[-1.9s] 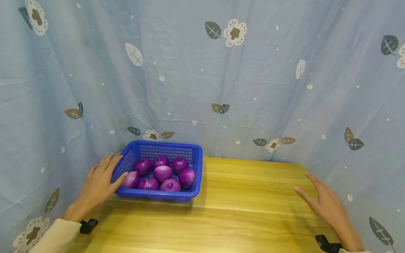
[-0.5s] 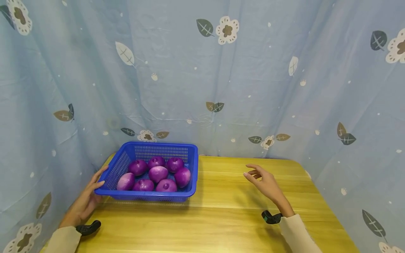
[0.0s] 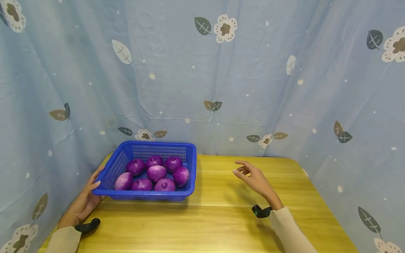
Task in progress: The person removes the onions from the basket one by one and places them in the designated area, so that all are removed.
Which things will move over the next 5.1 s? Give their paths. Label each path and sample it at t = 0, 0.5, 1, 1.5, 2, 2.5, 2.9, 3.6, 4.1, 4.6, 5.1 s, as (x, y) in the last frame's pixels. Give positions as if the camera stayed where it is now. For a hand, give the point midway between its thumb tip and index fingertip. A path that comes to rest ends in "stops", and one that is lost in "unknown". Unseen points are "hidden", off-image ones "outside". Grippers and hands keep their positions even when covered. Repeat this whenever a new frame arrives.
dark purple onion: (181, 176) (181, 176) (181, 176) (181, 176) (181, 176) (181, 176) (180, 176) (178, 176) (179, 168) (187, 162) (201, 156)
right hand: (232, 168) (216, 165) (196, 164) (177, 168) (169, 172) (171, 176) (173, 179) (172, 178) (174, 170) (181, 163) (195, 157)

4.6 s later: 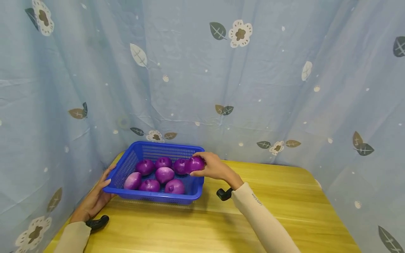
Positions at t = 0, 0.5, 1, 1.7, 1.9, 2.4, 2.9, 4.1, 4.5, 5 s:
dark purple onion: (196, 165) (210, 160) (221, 163) (230, 166) (229, 167) (229, 169) stops
right hand: (190, 166) (204, 160) (217, 163) (225, 167) (225, 167) (225, 169) (225, 169) (226, 165) (222, 158) (209, 152)

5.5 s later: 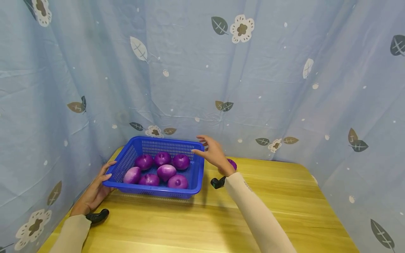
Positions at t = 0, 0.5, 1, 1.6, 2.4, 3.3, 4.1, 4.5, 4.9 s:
dark purple onion: (181, 162) (181, 162) (181, 162) (180, 162) (178, 161) (179, 155) (189, 150) (197, 148) (208, 148)
right hand: (192, 144) (181, 146) (178, 150) (177, 156) (174, 162) (173, 156) (183, 150) (192, 148) (203, 148)

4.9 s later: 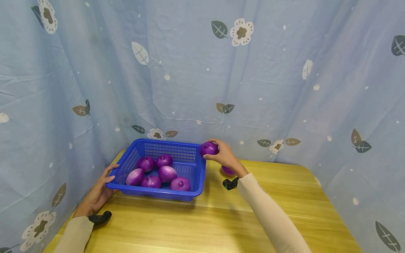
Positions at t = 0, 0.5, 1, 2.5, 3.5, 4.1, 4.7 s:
dark purple onion: (209, 150) (223, 150) (233, 153) (253, 167) (252, 169) stops
right hand: (204, 149) (219, 150) (229, 152) (252, 166) (251, 168) (252, 166) (244, 154)

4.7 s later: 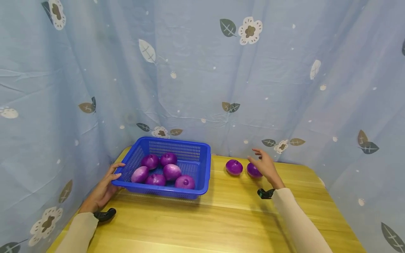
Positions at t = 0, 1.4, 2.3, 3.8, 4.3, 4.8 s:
light purple onion: (185, 183) (185, 183) (184, 182) (188, 169) (201, 161) (219, 158)
right hand: (249, 153) (186, 163) (180, 184) (184, 169) (198, 161) (215, 158)

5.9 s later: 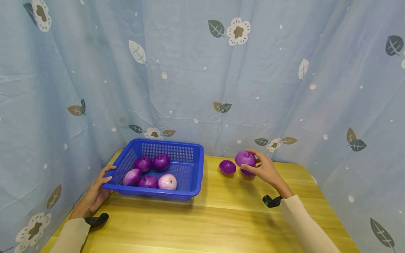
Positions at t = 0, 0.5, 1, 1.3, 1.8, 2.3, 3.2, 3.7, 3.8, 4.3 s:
light purple onion: (246, 160) (258, 162) (268, 165) (271, 169) (272, 172) stops
right hand: (242, 159) (256, 160) (266, 163) (270, 166) (272, 171) (271, 170) (266, 155) (242, 145) (237, 144) (211, 143)

